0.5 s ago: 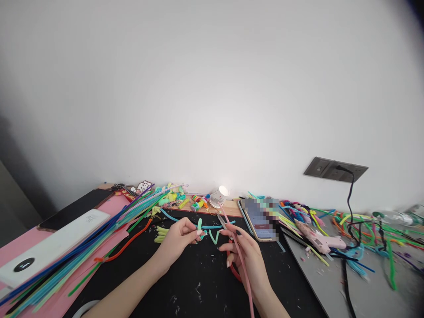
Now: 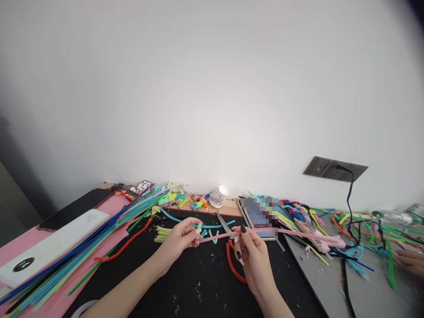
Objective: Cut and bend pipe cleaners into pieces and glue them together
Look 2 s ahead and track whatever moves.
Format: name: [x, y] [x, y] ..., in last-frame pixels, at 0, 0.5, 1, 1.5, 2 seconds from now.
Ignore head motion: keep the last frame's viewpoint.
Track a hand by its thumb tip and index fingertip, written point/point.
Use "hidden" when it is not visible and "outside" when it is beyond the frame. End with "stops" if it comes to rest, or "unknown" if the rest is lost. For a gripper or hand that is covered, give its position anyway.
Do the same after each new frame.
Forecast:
long pink pipe cleaner: [258, 231] [254, 227] [253, 227] [249, 223] [254, 225]
small bent mint-green pipe cleaner piece: [198, 228] [208, 245] [208, 254] [207, 258] [211, 251]
left hand: [203, 229]/[203, 226] [210, 245]/[212, 246] [211, 266]/[211, 263] [212, 264]/[211, 270] [214, 255]/[212, 272]
right hand: [243, 230]/[236, 229] [242, 230]/[236, 233] [241, 229]/[236, 234] [215, 251]/[216, 254] [217, 246]/[219, 249]

